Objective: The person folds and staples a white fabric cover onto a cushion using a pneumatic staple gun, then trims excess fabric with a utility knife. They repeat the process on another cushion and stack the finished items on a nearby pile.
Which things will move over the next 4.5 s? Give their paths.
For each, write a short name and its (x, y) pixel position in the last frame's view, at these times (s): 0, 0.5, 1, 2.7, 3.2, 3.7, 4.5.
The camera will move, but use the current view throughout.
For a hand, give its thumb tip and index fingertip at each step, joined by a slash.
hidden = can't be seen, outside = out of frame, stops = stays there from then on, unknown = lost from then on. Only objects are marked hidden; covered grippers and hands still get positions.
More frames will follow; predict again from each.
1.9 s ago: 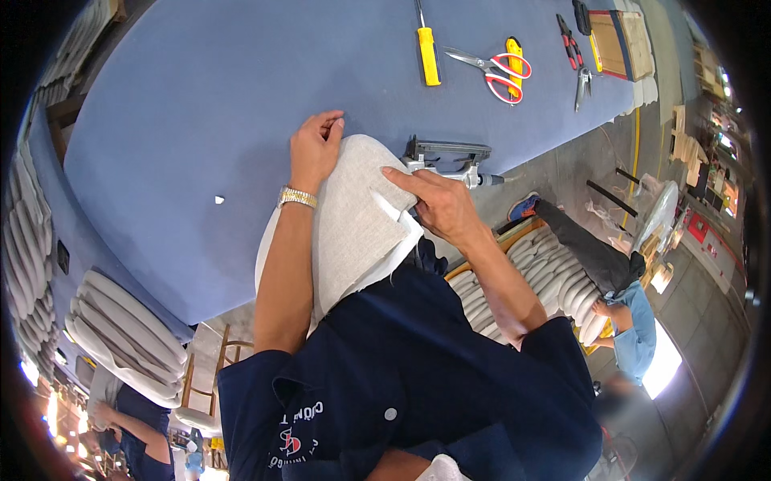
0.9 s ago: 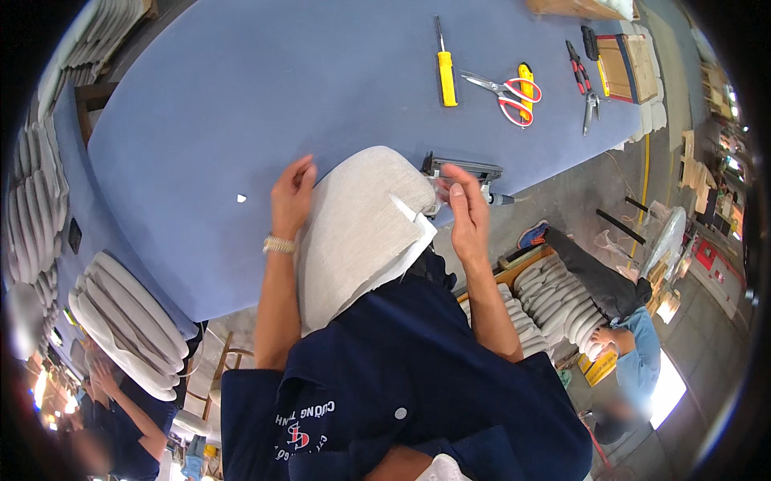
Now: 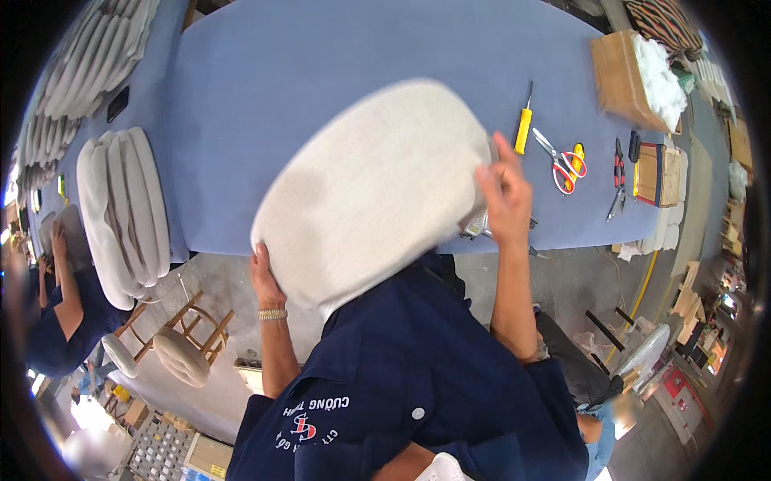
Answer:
light grey fabric-covered cushion: (371, 195) (384, 147) (398, 144) (423, 220) (440, 208) (469, 177) (489, 147)
left hand: (258, 242)/(268, 233) (343, 253)/(322, 214) (408, 130)/(374, 91) (446, 264)/(461, 200) (432, 247)/(476, 199) (475, 222)/(502, 167) (476, 194)/(522, 155)
right hand: (476, 170)/(482, 180) (448, 106)/(445, 110) (454, 96)/(447, 112) (483, 215)/(484, 227) (481, 209)/(491, 220) (516, 179)/(519, 193) (526, 152)/(527, 159)

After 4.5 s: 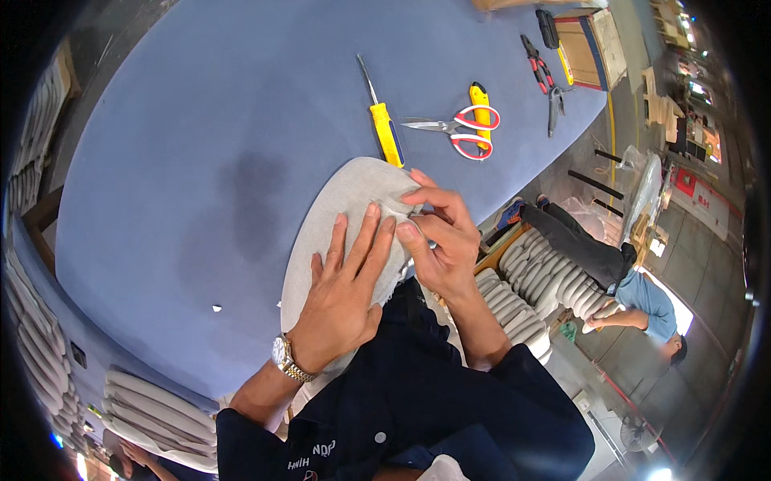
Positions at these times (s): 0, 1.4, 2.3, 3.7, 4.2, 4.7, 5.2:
light grey fabric-covered cushion: (345, 253) (353, 270) (355, 309) (375, 303) (370, 303) (362, 301) (367, 308)
silver pneumatic staple gun: (437, 234) (437, 234) (437, 234) (476, 236) (451, 257) (450, 258) (456, 252)
left hand: (367, 302)/(391, 224) (368, 297)/(368, 208) (378, 244)/(353, 191) (376, 247)/(360, 196) (377, 256)/(367, 199) (384, 262)/(373, 201) (393, 256)/(362, 201)
right hand: (393, 225)/(400, 226) (400, 200)/(405, 215) (383, 224)/(380, 234) (464, 261)/(451, 217) (449, 277)/(427, 234) (447, 273)/(422, 233) (445, 267)/(422, 229)

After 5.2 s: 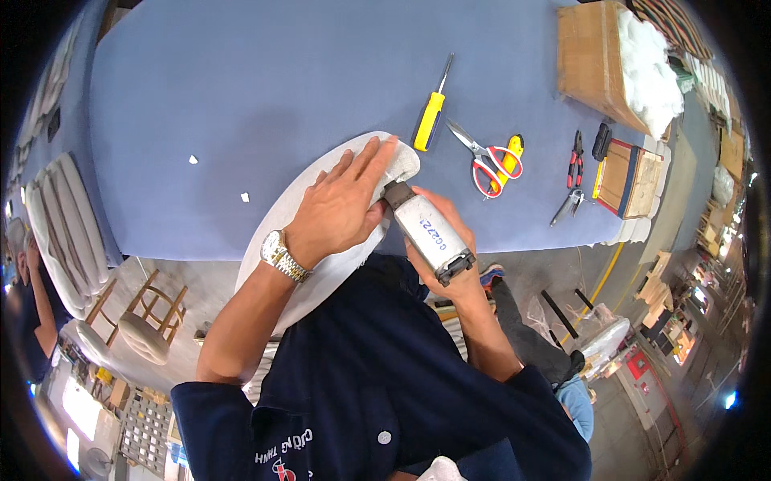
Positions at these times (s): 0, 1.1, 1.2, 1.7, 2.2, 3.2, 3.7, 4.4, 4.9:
light grey fabric-covered cushion: (323, 228) (332, 237) (330, 237) (333, 232) (337, 230) (342, 226) (345, 226) (328, 232) (329, 225)
silver pneumatic staple gun: (429, 232) (414, 243) (405, 242) (415, 249) (404, 239) (405, 238) (406, 239) (417, 255) (406, 250)
left hand: (375, 202)/(386, 136) (364, 210)/(397, 159) (363, 207)/(397, 160) (356, 205)/(389, 164) (356, 205)/(385, 163) (354, 203)/(381, 168) (354, 205)/(383, 169) (358, 204)/(351, 144) (354, 211)/(367, 145)
right hand: (412, 238)/(417, 188) (400, 258)/(422, 205) (391, 259)/(416, 203) (399, 255)/(425, 209) (386, 246)/(415, 200) (389, 255)/(417, 200) (396, 257)/(414, 191) (401, 269)/(427, 216) (393, 264)/(411, 208)

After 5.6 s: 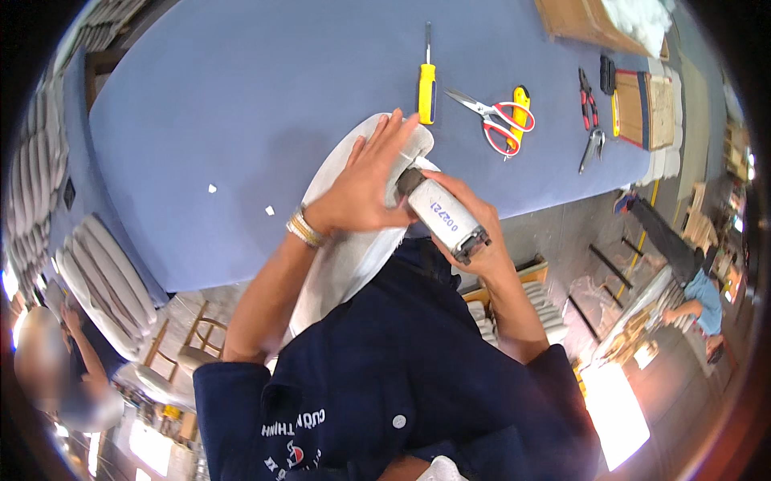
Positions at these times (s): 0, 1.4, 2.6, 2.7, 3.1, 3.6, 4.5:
silver pneumatic staple gun: (443, 214) (434, 213) (432, 222) (432, 219) (432, 209) (431, 217) (425, 236)
left hand: (409, 209)/(404, 117) (376, 199)/(352, 145) (385, 202)/(377, 135) (377, 192)/(356, 128) (358, 204)/(340, 161) (374, 216)/(331, 177) (375, 222)/(337, 180)
right hand: (429, 234)/(429, 174) (423, 231)/(416, 172) (420, 241)/(412, 187) (422, 237)/(413, 185) (423, 227)/(414, 179) (421, 230)/(413, 185) (420, 250)/(402, 198)

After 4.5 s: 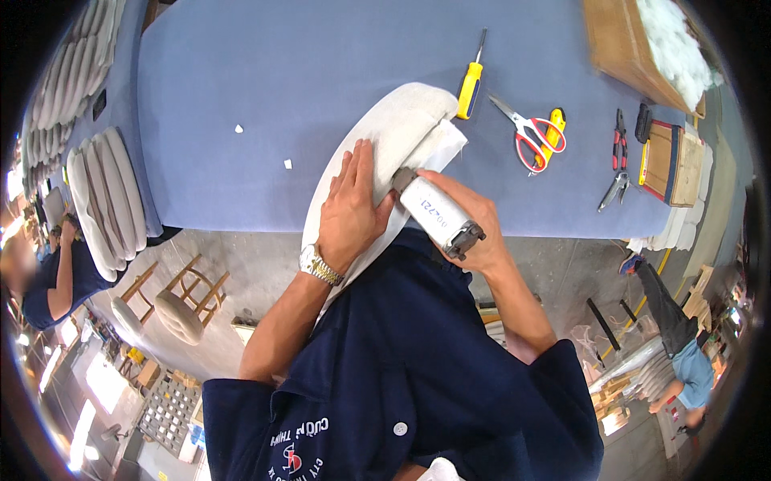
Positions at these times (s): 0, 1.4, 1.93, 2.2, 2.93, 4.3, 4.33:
silver pneumatic staple gun: (437, 213) (425, 224) (425, 209) (421, 218) (417, 230) (416, 209) (419, 210)
left hand: (389, 193)/(364, 139) (395, 197)/(377, 132) (383, 200)/(355, 148) (376, 202)/(341, 155) (373, 207)/(341, 157) (351, 203)/(342, 165) (358, 206)/(342, 165)
right hand: (428, 227)/(424, 168) (411, 241)/(410, 185) (420, 223)/(409, 177) (412, 231)/(407, 180) (409, 243)/(401, 193) (410, 232)/(391, 188) (411, 230)/(393, 186)

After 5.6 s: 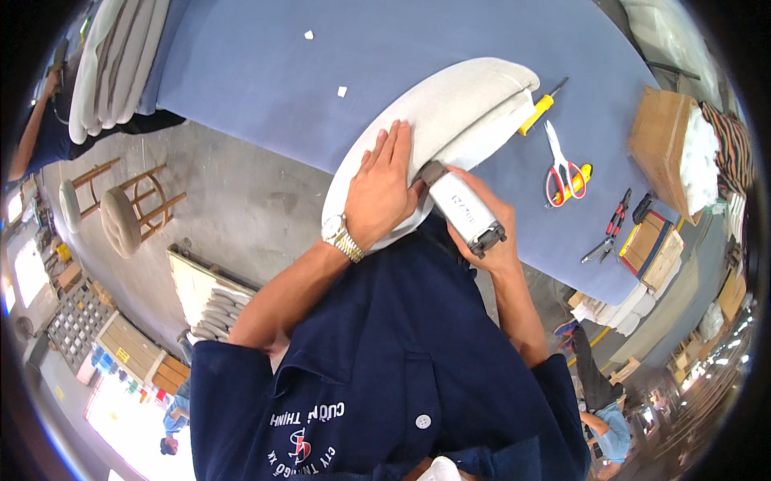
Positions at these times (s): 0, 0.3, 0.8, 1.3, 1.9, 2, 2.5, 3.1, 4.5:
light grey fabric-covered cushion: (422, 147) (420, 146) (423, 146) (411, 139) (400, 119) (402, 121) (408, 122) (406, 131) (408, 122)
silver pneumatic staple gun: (463, 208) (458, 211) (470, 207) (452, 188) (452, 141) (449, 150) (415, 176) (410, 190) (393, 195)
left hand: (411, 184)/(401, 125) (407, 182)/(400, 122) (420, 183)/(421, 125) (414, 182)/(430, 132) (388, 111)/(402, 87) (393, 123)/(405, 90) (379, 156)/(379, 103) (374, 165)/(373, 105) (375, 163)/(384, 110)
right hand: (448, 217)/(451, 168) (442, 224)/(449, 172) (453, 219)/(457, 178) (436, 203)/(452, 175) (429, 161)/(448, 139) (425, 167)/(443, 143) (399, 191)/(423, 152) (390, 199)/(418, 165) (374, 208)/(398, 170)

